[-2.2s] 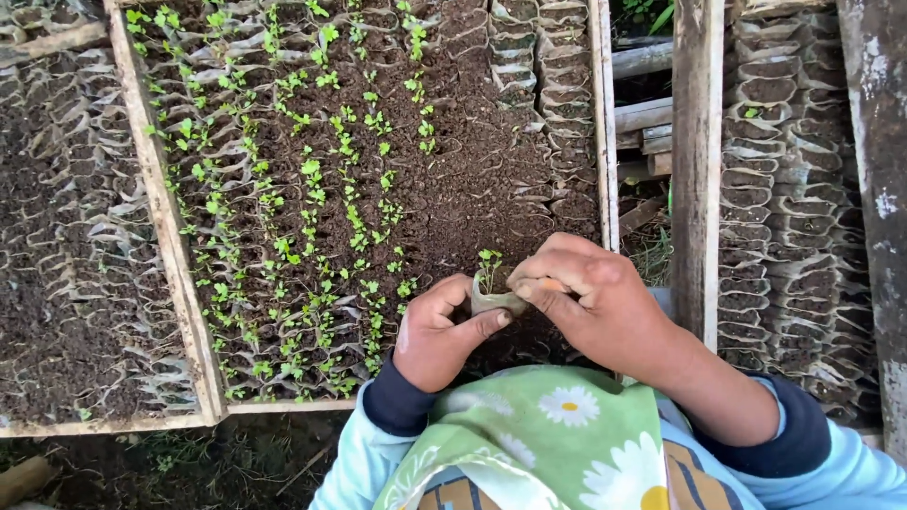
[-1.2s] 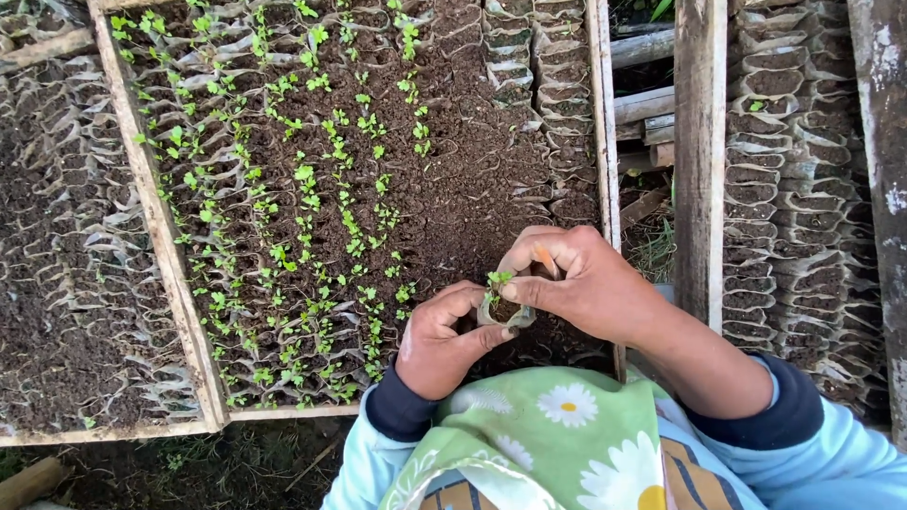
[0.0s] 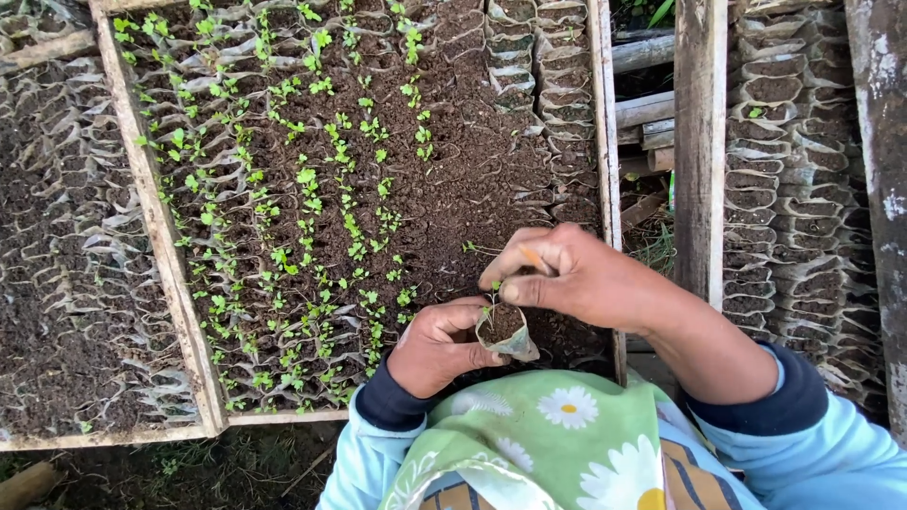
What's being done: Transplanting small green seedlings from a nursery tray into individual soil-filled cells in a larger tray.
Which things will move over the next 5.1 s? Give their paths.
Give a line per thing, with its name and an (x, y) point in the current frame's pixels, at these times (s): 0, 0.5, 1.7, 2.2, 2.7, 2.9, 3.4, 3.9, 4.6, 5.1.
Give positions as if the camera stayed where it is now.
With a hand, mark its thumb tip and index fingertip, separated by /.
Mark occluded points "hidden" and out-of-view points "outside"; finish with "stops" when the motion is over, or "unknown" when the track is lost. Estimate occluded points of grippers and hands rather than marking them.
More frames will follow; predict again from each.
small greenish soil-filled plastic pouch: (506, 330) (505, 327) (425, 360) (333, 240) (348, 116) (374, 118) (390, 163) (390, 248) (459, 443) outside
thin orange dibber stick: (536, 259) (550, 237) (524, 299) (480, 242) stops
tiny green seedling: (495, 289) (507, 264) hidden hidden hidden hidden hidden hidden hidden hidden
left hand: (508, 353)/(506, 331) (512, 354)/(506, 332) (434, 385)/(434, 335) (333, 260)/(329, 207) (351, 128)/(355, 92) (380, 128)/(378, 95) (401, 184)/(394, 143) (424, 262)/(409, 212) (469, 421)/(455, 328) outside/(463, 469)
right hand: (500, 283)/(486, 285) (497, 265)/(497, 272) (503, 350)/(504, 306) outside/(467, 10) outside outside (346, 29)/(341, 41) (371, 273)/(350, 250) outside/(418, 496) outside

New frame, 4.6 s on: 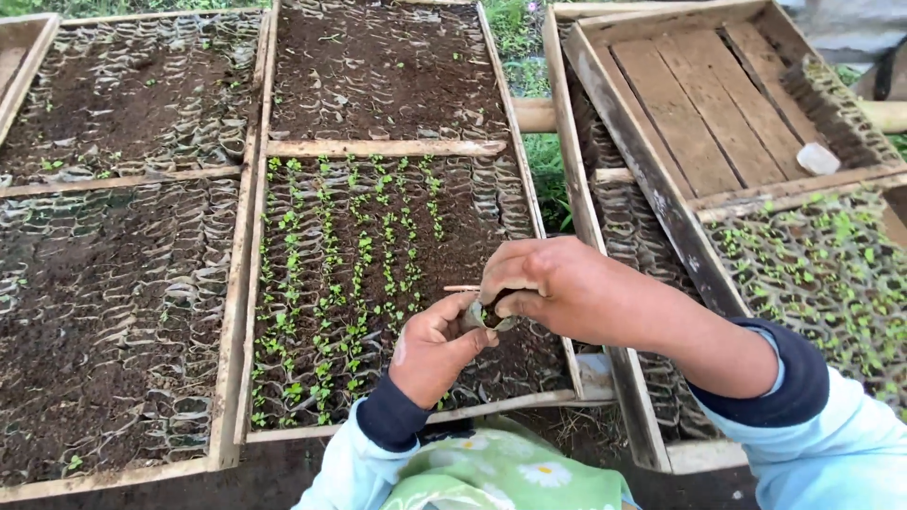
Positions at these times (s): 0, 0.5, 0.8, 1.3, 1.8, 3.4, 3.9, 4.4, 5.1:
small greenish soil-filled plastic pouch: (490, 315) (477, 372) (495, 372) (615, 317) (770, 297) (886, 211) (856, 218) hidden hidden
left hand: (491, 328)/(476, 289) (496, 389)/(491, 345) (509, 394)/(498, 339) (629, 336)/(619, 286) (756, 312)/(727, 272) unknown
right hand: (495, 302)/(479, 300) (495, 388)/(483, 347) (509, 377)/(495, 355) (639, 323)/(625, 316) (804, 312)/(772, 276) (882, 230)/(894, 204) (868, 237)/(854, 219) (812, 206)/(798, 198) (480, 294)/(482, 292)

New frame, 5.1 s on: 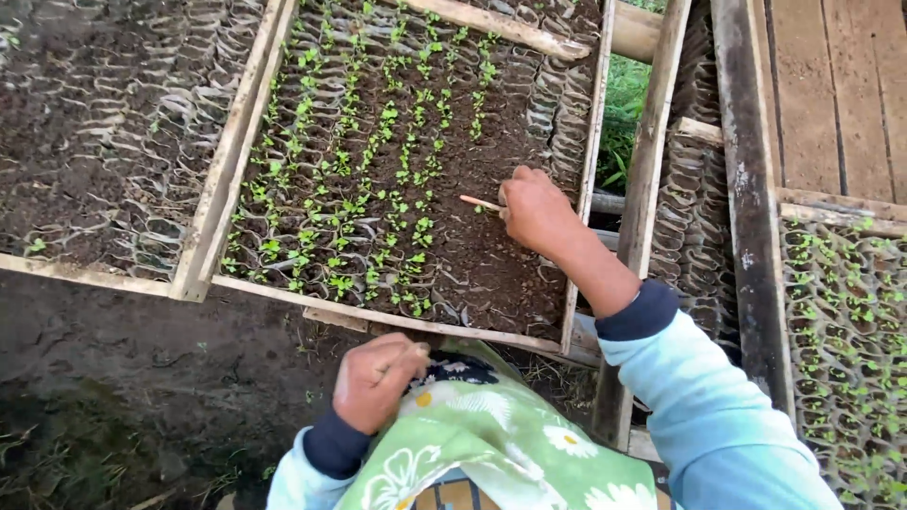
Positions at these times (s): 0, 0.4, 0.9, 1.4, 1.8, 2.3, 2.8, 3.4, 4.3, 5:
thin orange dibber stick: (485, 204) (496, 180) (499, 191) (506, 201) (508, 187) (514, 116) (504, 135) (517, 127) (551, 109) (514, 201)
tiny green seedling: hidden (470, 202) (470, 202) (470, 202) (465, 192) (451, 155) (466, 147) (468, 146) (471, 146) hidden
left hand: (421, 348)/(422, 379) (363, 310)/(368, 336) (347, 276)/(355, 298) (483, 216)/(482, 185) (460, 190)/(462, 190) (443, 152)/(443, 151) (457, 147)/(456, 146) (463, 161)/(460, 157) (466, 160)/(464, 133) (462, 219)/(461, 213)
right hand: (507, 213)/(510, 213) (508, 203)/(511, 203) (490, 222)/(492, 210) (494, 218)/(493, 213) (506, 201)/(502, 209) (495, 120)/(493, 122) (480, 134)/(479, 133) (495, 126)/(496, 127) (527, 113)/(528, 112) (474, 210)/(480, 207)

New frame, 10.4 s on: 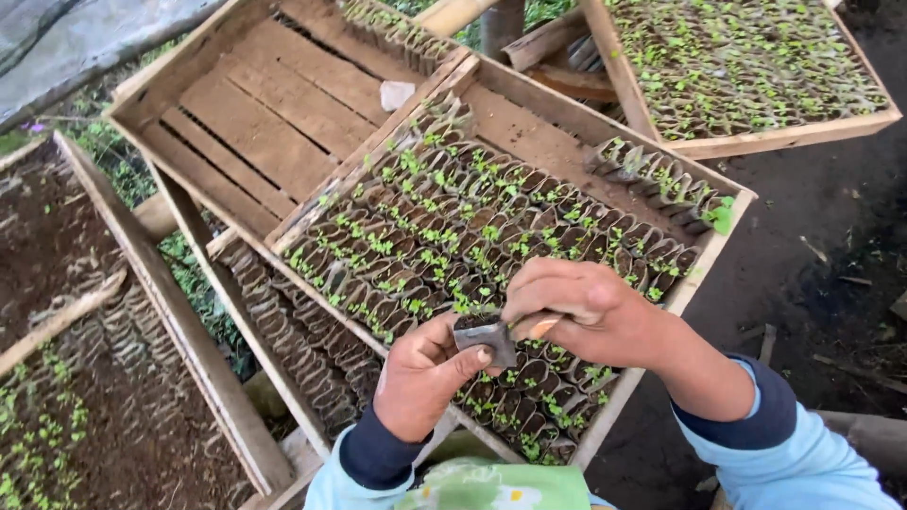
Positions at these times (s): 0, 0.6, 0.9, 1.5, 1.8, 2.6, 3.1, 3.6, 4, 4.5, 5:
thin orange dibber stick: (541, 327) (420, 348) (341, 419) (170, 494) (161, 494) (137, 494) (133, 481) (191, 455) (73, 432) (48, 445) (34, 434)
small gray plastic pouch with seedlings: (483, 340) (434, 416) (395, 468) outside outside outside outside stops
tiny green seedling: hidden hidden hidden hidden outside outside outside outside outside outside (23, 477)
left hand: (488, 351)/(490, 340) (414, 451)/(421, 415) outside/(357, 473) outside outside outside outside outside outside outside (12, 482)/(14, 481)
right hand: (530, 327)/(503, 320) (425, 369)/(432, 361) (347, 427)/(353, 421) outside/(190, 490) (183, 493)/(182, 484) outside outside (189, 470)/(208, 454) (70, 448)/(70, 442) (58, 445)/(32, 458) (28, 437)/(29, 438)

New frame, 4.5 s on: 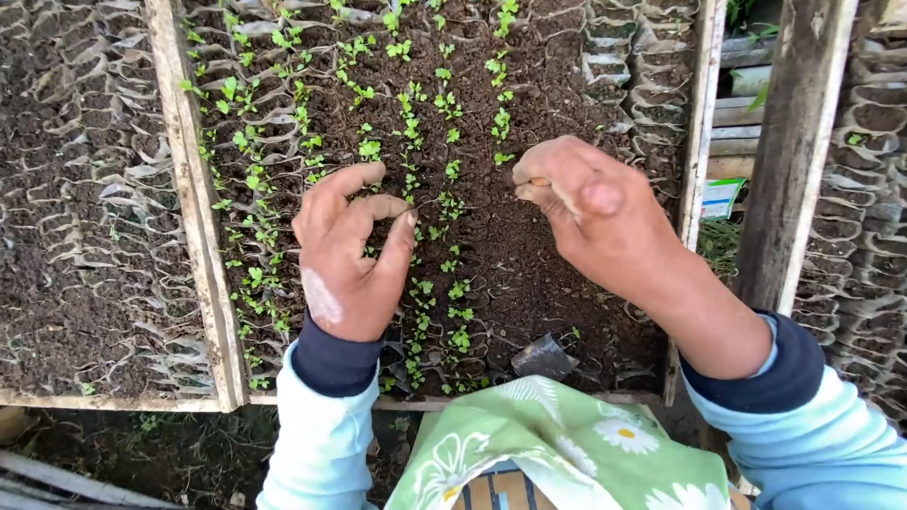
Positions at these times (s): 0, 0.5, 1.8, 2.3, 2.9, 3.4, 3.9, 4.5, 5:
thin orange dibber stick: (539, 183) (568, 172) (581, 171) (547, 175) (702, 190) (760, 261) (646, 331) (573, 357) outside
small gray plastic pouch with seedlings: (544, 358) (544, 358) (544, 358) (544, 358) (544, 358) (544, 358) (544, 358) (539, 358) outside
tiny green seedling: (417, 208) (473, 194) (498, 161) (496, 163) (498, 181) (498, 181) hidden hidden hidden
left hand: (408, 213)/(399, 212) (468, 196)/(462, 191) (490, 183)/(482, 181) (491, 181)/(481, 181) (412, 243)/(395, 248) (400, 282)/(392, 286) (390, 330)/(393, 348) (559, 486)/(548, 477) outside/(607, 492)
right hand: (539, 188)/(519, 190) (554, 167)/(554, 170) (575, 168)/(570, 160) (543, 181)/(534, 175) (697, 184)/(679, 173) (748, 261)/(716, 259) (615, 336)/(615, 326) (557, 368)/(559, 348) outside

